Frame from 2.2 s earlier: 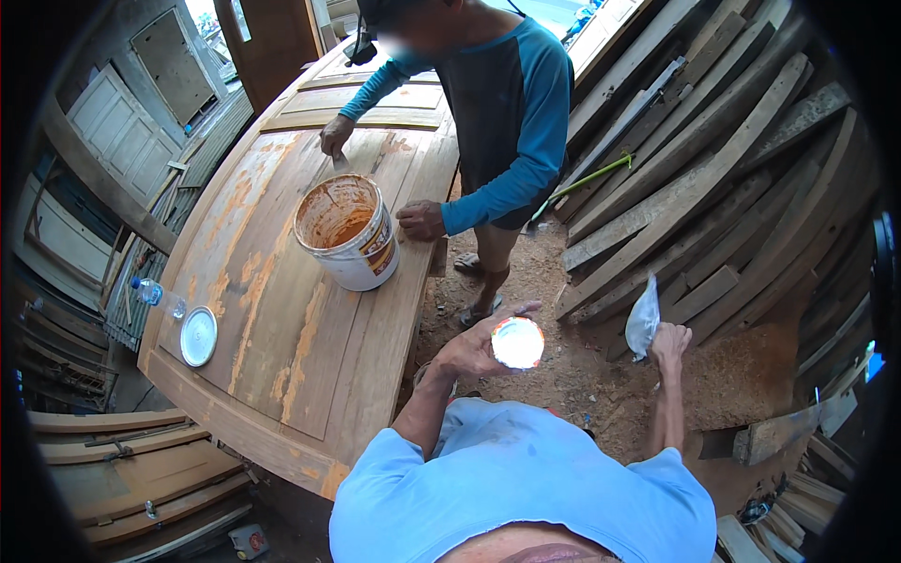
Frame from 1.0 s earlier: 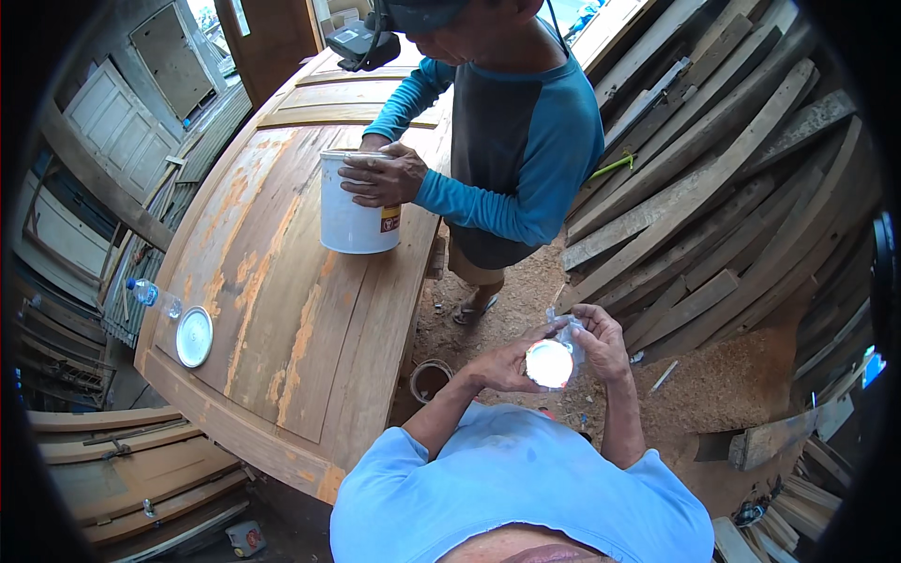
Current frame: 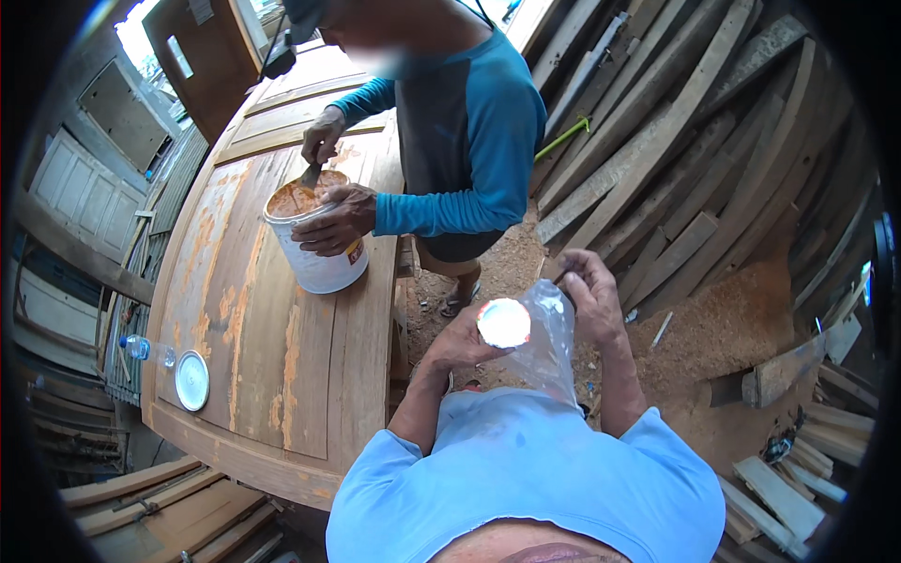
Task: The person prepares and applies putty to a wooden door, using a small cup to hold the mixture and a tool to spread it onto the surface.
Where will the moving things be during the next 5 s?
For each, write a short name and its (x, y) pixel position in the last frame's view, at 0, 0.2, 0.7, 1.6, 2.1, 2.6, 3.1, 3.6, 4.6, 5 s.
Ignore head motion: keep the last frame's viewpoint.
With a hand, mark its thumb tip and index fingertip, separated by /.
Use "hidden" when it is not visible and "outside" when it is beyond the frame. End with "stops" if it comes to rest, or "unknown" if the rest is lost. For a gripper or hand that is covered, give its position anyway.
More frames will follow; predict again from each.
small red cup of white putty: (503, 325) (489, 314) (475, 305) (523, 304) (508, 280) (501, 276) (496, 270) (523, 270) (516, 284) (525, 272)
clear plastic bag: (545, 338) (543, 320) (540, 311) (518, 272) (502, 277) (495, 279) (507, 287) (512, 283) (501, 274) (505, 288)
left hand: (513, 353)/(521, 321) (502, 342)/(504, 307) (491, 332)/(488, 293) (533, 324)/(529, 296) (519, 309)/(513, 292) (507, 294)/(504, 288) (496, 292)/(490, 270) (513, 297)/(509, 271) (484, 228)/(486, 212) (510, 283)/(508, 269)
right hand: (570, 272)/(566, 259) (593, 269)/(596, 259) (564, 291)/(552, 273) (555, 286)/(547, 264) (536, 338)/(524, 301) (539, 316)/(537, 304) (559, 315)/(562, 282) (530, 307)/(532, 265) (519, 322)/(525, 266) (524, 313)/(527, 255)

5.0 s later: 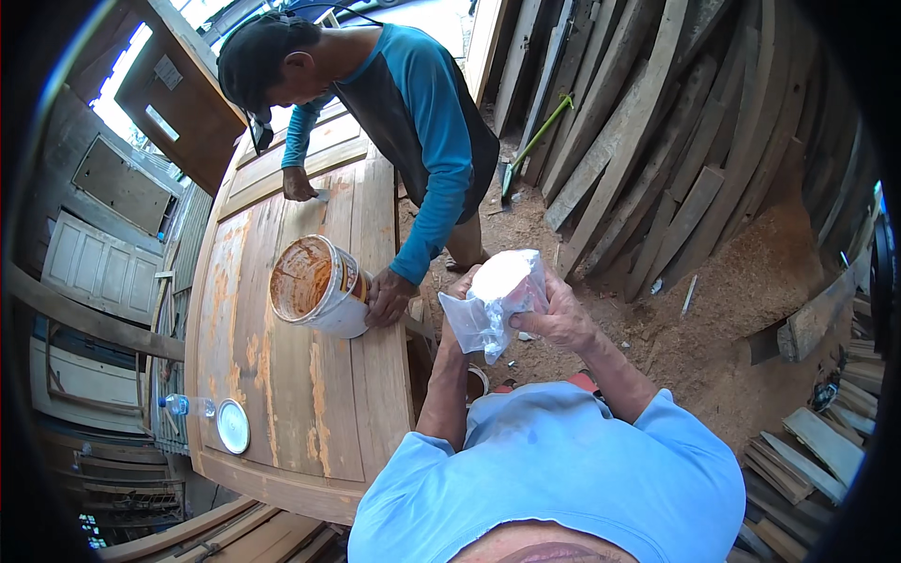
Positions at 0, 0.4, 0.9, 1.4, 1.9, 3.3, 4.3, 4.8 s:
small red cup of white putty: (507, 281) (500, 292) (506, 284) (498, 273) (506, 263) (505, 288) (614, 289) (713, 354)
clear plastic bag: (493, 300) (479, 292) (491, 282) (489, 266) (500, 268) (508, 300) (611, 294) (709, 357)
left hand: (497, 294)/(495, 279) (450, 253)/(452, 258) (478, 272)/(458, 244) (457, 284)/(450, 237) (491, 290)/(475, 248) (504, 326)/(490, 263) (593, 331)/(580, 278) (681, 375)/(688, 351)
right hand: (512, 323)/(508, 262) (511, 331)/(494, 282) (523, 319)/(504, 275) (523, 305)/(501, 258) (524, 287)/(506, 261) (524, 323)/(508, 293) (644, 330)/(620, 297) (724, 394)/(706, 366)

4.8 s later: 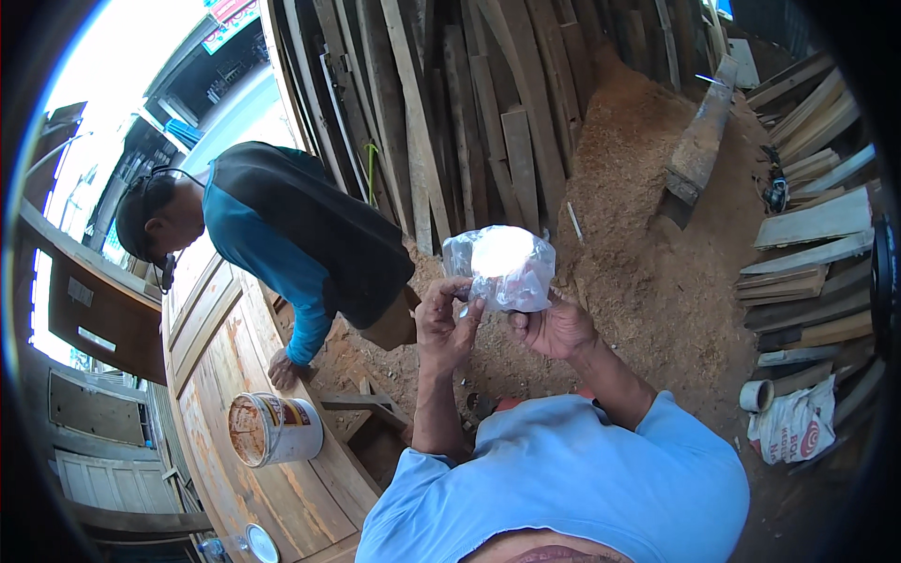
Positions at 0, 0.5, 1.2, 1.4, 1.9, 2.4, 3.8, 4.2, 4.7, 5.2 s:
small red cup of white putty: (507, 262) (575, 242) (595, 238) (585, 260) (590, 282) (586, 262) (583, 238) (577, 241) (584, 237) (588, 240)
clear plastic bag: (500, 267) (567, 239) (587, 238) (576, 266) (603, 290) (575, 240) (565, 240) (561, 239) (582, 235) (587, 241)
left hand: (481, 300)/(467, 278) (554, 287)/(520, 250) (534, 276)/(546, 234) (496, 216)/(502, 184) (570, 233)/(573, 233) (561, 249)/(555, 224) (561, 305)/(561, 266) (539, 262)/(516, 244) (574, 286)/(576, 273) (483, 263)/(501, 252)
right hand: (551, 283)/(514, 275) (608, 269)/(584, 256) (623, 276)/(595, 246) (625, 289)/(590, 259) (626, 309)/(589, 278) (620, 290)/(588, 270) (612, 270)/(598, 244) (607, 277)/(590, 249) (603, 271)/(593, 244) (611, 278)/(596, 241)

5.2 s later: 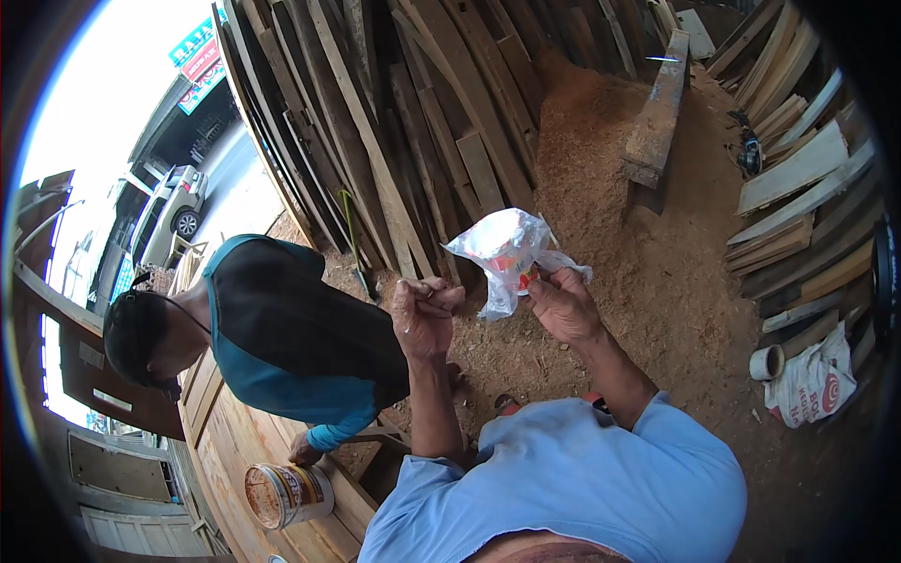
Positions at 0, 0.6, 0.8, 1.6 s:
small red cup of white putty: (510, 253) (449, 279) (480, 285) (474, 278)
clear plastic bag: (508, 255) (465, 272) (494, 282) (477, 289)
left hand: (413, 293)/(430, 280) (482, 293)/(458, 264) (506, 302)/(479, 263) (482, 295)/(476, 267)
right hand: (535, 285)/(521, 253) (534, 283)/(552, 248) (525, 279)/(537, 233) (500, 316)/(494, 304)

